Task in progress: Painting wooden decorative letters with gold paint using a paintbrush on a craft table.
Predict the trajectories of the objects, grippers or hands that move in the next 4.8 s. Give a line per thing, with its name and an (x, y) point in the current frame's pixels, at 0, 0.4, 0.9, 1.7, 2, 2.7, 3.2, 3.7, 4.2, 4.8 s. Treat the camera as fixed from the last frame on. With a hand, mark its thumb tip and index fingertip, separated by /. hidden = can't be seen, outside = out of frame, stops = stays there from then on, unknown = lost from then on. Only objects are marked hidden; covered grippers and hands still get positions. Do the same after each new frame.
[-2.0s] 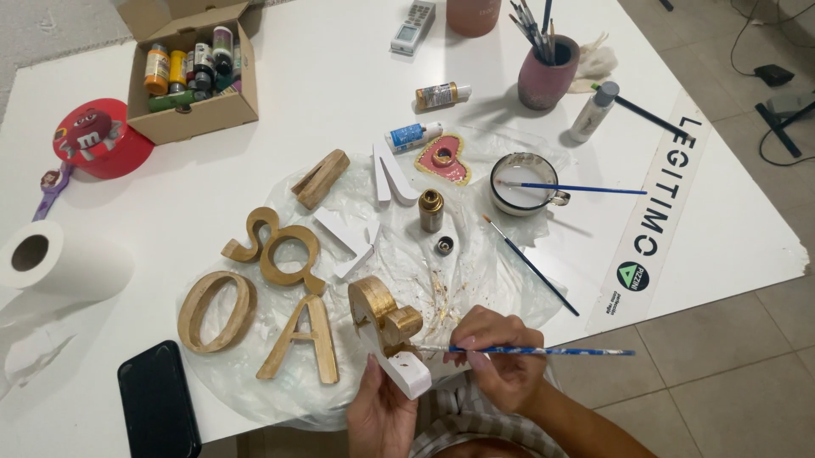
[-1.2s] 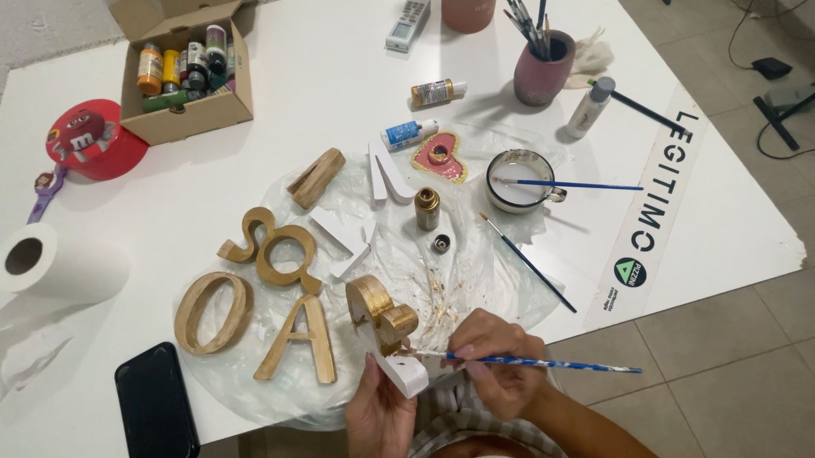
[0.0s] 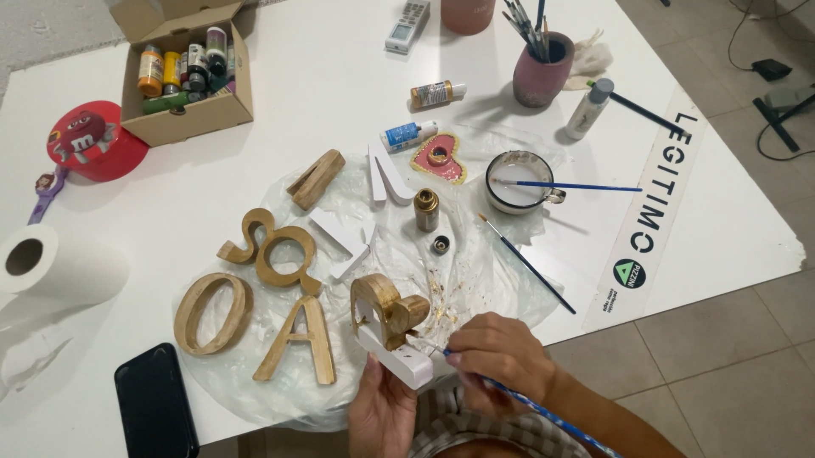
long blue paint-stained paintbrush: (518, 397) (505, 408) (553, 396) (521, 386) (522, 387) (539, 354) (586, 327) (538, 347) (570, 336) (526, 348)
left hand: (370, 357)/(379, 327) (372, 355)/(380, 325) (369, 360)/(358, 327) (382, 373)/(344, 357) (382, 373)/(340, 353) (380, 372)/(341, 355) (380, 371)/(341, 351) (380, 374)/(342, 353) (381, 372)/(345, 355) (387, 373)/(348, 353)
right hand: (459, 361)/(455, 358) (454, 386)/(448, 375) (476, 373)/(467, 372) (452, 377)/(442, 368) (455, 376)/(444, 372) (467, 342)/(461, 334) (507, 310)/(505, 303) (464, 340)/(457, 330) (493, 323)/(486, 315) (455, 348)/(447, 338)

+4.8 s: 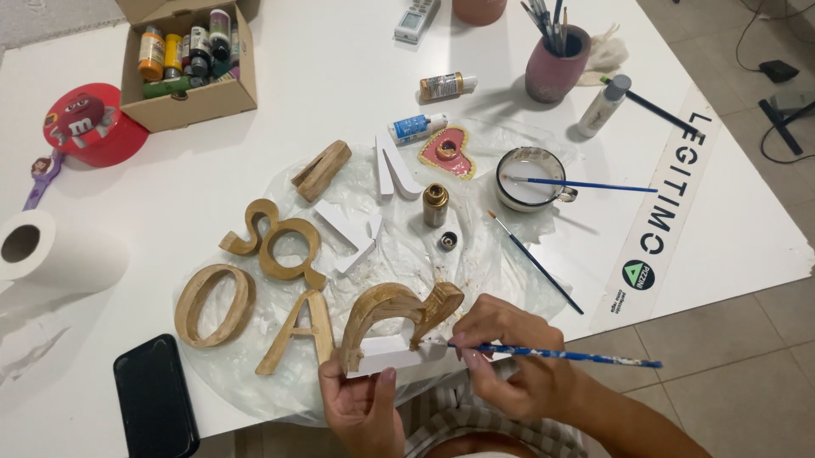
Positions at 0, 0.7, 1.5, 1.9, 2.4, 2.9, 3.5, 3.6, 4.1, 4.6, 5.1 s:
long blue paint-stained paintbrush: (540, 352) (555, 324) (495, 347) (479, 369) (485, 385) (504, 359) (515, 342) (528, 331) (547, 330) (565, 316) (568, 314)
left hand: (391, 370)/(351, 350) (393, 370)/(351, 346) (401, 361)/(367, 350) (400, 362)/(369, 361) (401, 364)/(370, 355) (400, 362)/(370, 357) (400, 362)/(369, 351) (399, 364)/(369, 352) (399, 365)/(364, 349) (397, 365)/(364, 348) (394, 367)/(356, 347)
right hand: (466, 350)/(458, 340) (471, 321)/(468, 311) (450, 352)/(434, 343) (428, 374)/(417, 364) (429, 378)/(420, 376) (442, 351)/(434, 343) (469, 339)/(458, 326) (469, 326)/(458, 314) (487, 319)/(480, 310) (504, 305)/(497, 297) (513, 305)/(506, 294)

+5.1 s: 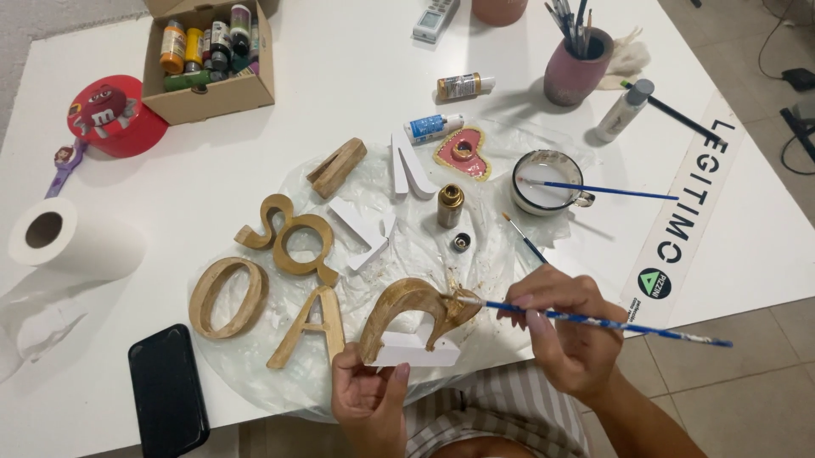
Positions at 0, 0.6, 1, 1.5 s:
gold and white wooden letter R: (411, 318) (409, 318) (408, 318) (407, 335)
long blue paint-stained paintbrush: (586, 321) (573, 343) (588, 332) (550, 390)
left hand: (404, 366)/(366, 345) (403, 364)/(366, 344) (402, 366)/(364, 348) (413, 367)/(398, 364)
right hand: (530, 309)/(523, 298) (516, 334)/(515, 324) (533, 325)/(545, 314) (506, 377)/(499, 362)

